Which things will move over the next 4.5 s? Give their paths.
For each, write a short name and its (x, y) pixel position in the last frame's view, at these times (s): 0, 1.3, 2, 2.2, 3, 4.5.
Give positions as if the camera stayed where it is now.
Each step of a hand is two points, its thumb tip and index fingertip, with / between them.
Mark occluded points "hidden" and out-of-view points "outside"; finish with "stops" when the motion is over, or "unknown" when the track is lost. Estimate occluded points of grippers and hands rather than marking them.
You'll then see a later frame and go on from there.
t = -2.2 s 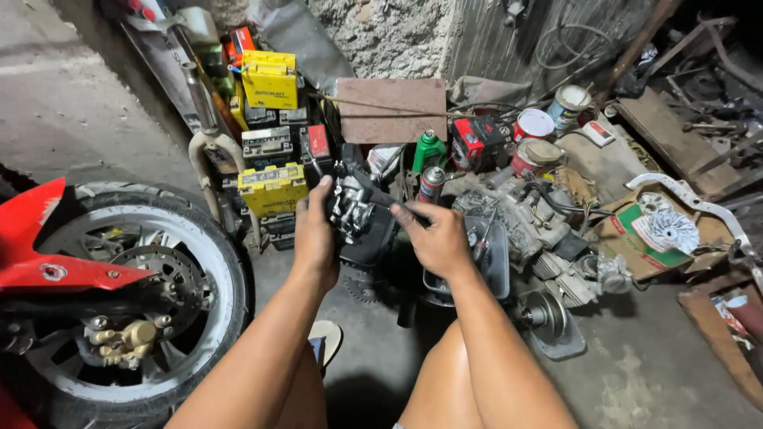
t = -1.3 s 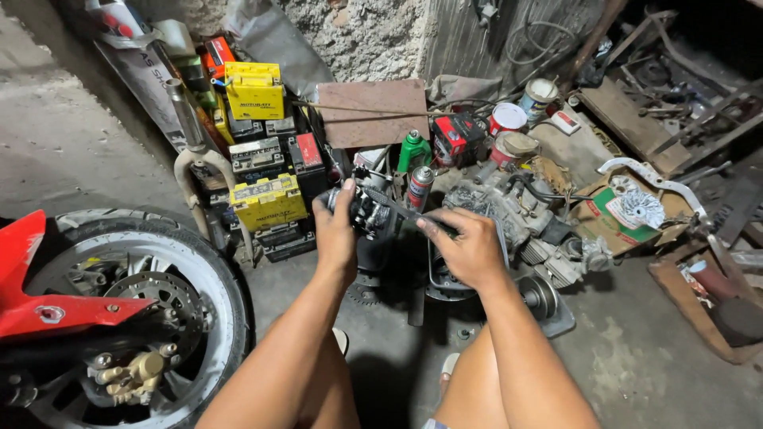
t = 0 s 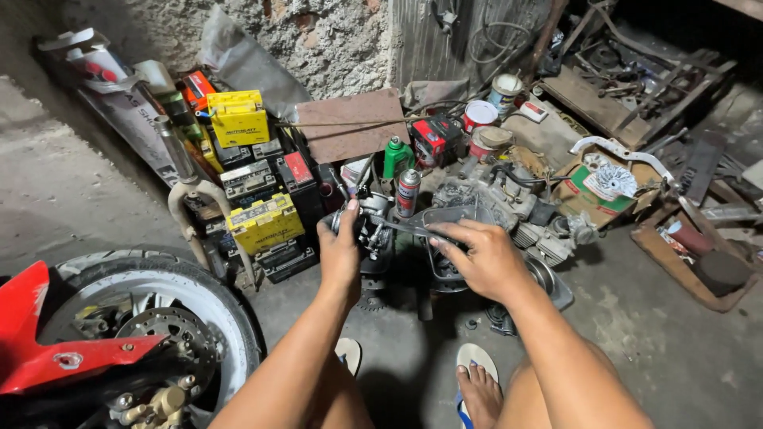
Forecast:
left hand: (353, 209)/(343, 223) (347, 200)/(324, 223) (352, 201)/(341, 212) (357, 201)/(343, 212) (347, 198)/(336, 213) (356, 197)/(348, 210)
right hand: (437, 241)/(427, 228) (428, 238)/(420, 226) (439, 241)/(430, 229) (438, 237)/(428, 226) (429, 236)/(421, 225) (420, 235)/(411, 225)

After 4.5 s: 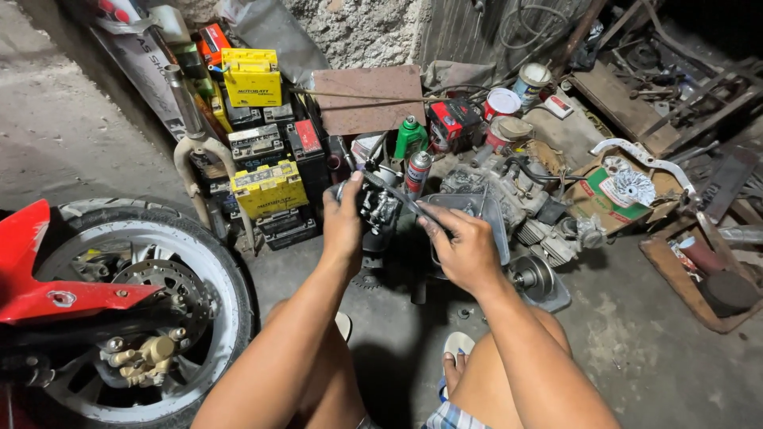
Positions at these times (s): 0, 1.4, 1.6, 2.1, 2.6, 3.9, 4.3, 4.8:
silver metal carburetor: (377, 203) (359, 194) (361, 197) (367, 198) (364, 198) (352, 203) stops
green-handled cleaning brush: (411, 205) (404, 213) (404, 208) (407, 208) (407, 215) (397, 218) (401, 219) (405, 215)
left hand: (361, 171)/(352, 184) (337, 159)/(339, 181) (336, 161)/(343, 184) (343, 171)/(338, 191) (345, 165)/(344, 185) (322, 171)/(342, 176) (306, 176)/(338, 183) (313, 161)/(347, 163)
right hand: (423, 219)/(415, 207) (414, 225)/(407, 213) (417, 222)/(408, 211) (419, 220)/(410, 208) (416, 226)/(409, 214) (412, 231)/(404, 219) (415, 231)/(408, 219) (420, 227)/(413, 214)

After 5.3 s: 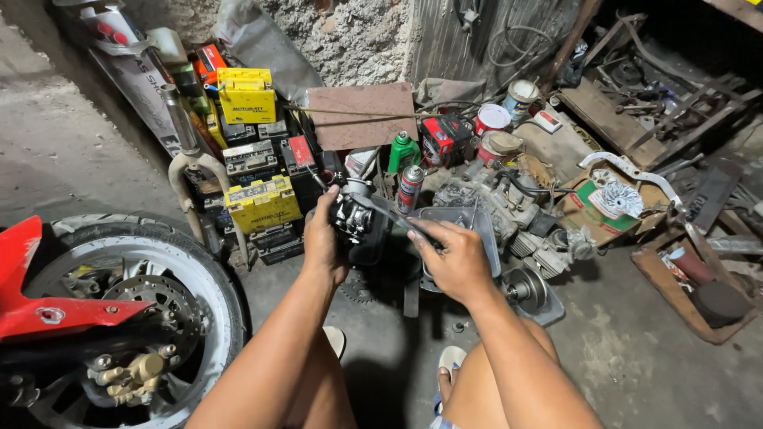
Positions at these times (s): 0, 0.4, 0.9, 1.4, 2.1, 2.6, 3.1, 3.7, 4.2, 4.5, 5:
silver metal carburetor: (352, 212) (350, 211) (353, 204) (368, 209) (363, 205) (364, 209) (369, 213) (367, 212) (366, 213) (356, 204) (355, 207)
left hand: (338, 184)/(334, 202) (336, 183)/(328, 197) (337, 176)/(326, 190) (349, 180)/(342, 193) (350, 184)/(336, 188) (355, 184)/(339, 190) (367, 188)/(347, 192) (363, 184)/(343, 195) (364, 188)/(335, 196) (351, 185)/(327, 197) (352, 186)/(327, 198)

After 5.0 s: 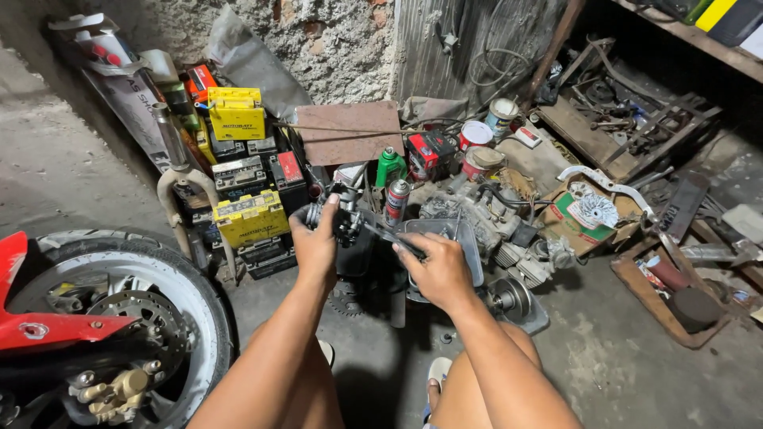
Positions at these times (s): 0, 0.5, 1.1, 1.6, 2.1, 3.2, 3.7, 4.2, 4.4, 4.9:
silver metal carburetor: (342, 217) (342, 217) (343, 215) (334, 213) stops
green-handled cleaning brush: (390, 237) (391, 237) (389, 235) (406, 213) (395, 225) (382, 246) stops
left hand: (339, 197)/(315, 209) (336, 198)/(312, 209) (337, 198)/(315, 209) (323, 189)/(310, 209) (317, 190)/(308, 209) stops
right hand: (400, 248)/(394, 238) (400, 248)/(394, 238) (400, 247)/(396, 237) (417, 233)/(415, 223) (408, 240)/(413, 234) (393, 254)/(392, 246) (387, 251)/(391, 246) (389, 253)/(392, 247) (388, 251)/(394, 251) (387, 247)/(394, 234)

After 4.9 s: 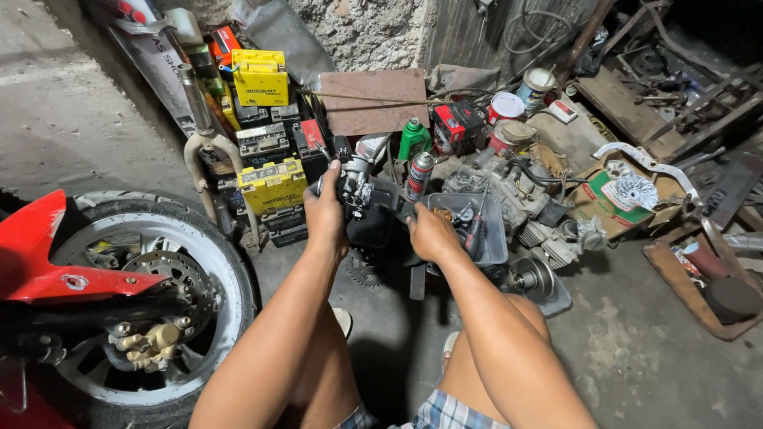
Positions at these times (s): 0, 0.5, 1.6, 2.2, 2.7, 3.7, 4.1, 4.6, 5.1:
silver metal carburetor: (353, 187) (353, 185) (363, 188) (370, 191) (364, 188) (352, 184) (352, 181) (361, 188) (365, 190)
green-handled cleaning brush: (401, 217) (411, 199) (408, 194) (411, 192) (409, 194) (402, 203) (398, 207) (405, 201) (408, 196)
left hand: (339, 160)/(331, 182) (339, 156)/(332, 179) (346, 160)/(338, 167) (361, 167)/(342, 171) (373, 169)/(344, 170) (339, 157)/(335, 173) (333, 157)/(332, 174) (345, 158)/(341, 175) (347, 160)/(342, 174)
right hand: (409, 221)/(416, 209) (420, 208)/(425, 196) (422, 196)/(425, 197) (429, 200)/(427, 201) (422, 202)/(419, 205) (411, 207)/(408, 205) (411, 214)/(409, 211) (413, 209)/(412, 207) (418, 202)/(416, 201)

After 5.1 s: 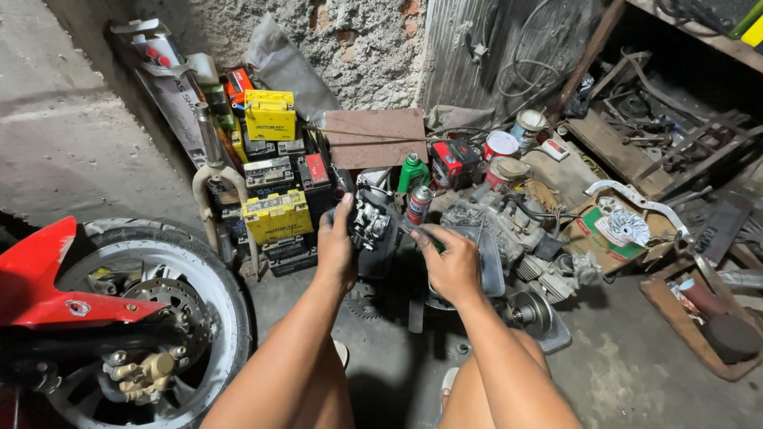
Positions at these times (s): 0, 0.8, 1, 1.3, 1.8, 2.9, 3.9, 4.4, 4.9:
silver metal carburetor: (367, 219) (367, 219) (359, 217) (358, 215) (358, 213) (362, 213) (354, 209) (367, 217) (372, 222)
left hand: (351, 191)/(345, 204) (348, 195)/(344, 207) (342, 188)/(343, 203) (341, 188)/(341, 203) (335, 190)/(341, 203) (340, 187)/(342, 201) (333, 185)/(335, 199) (349, 189)/(345, 205) (358, 194)/(349, 207)

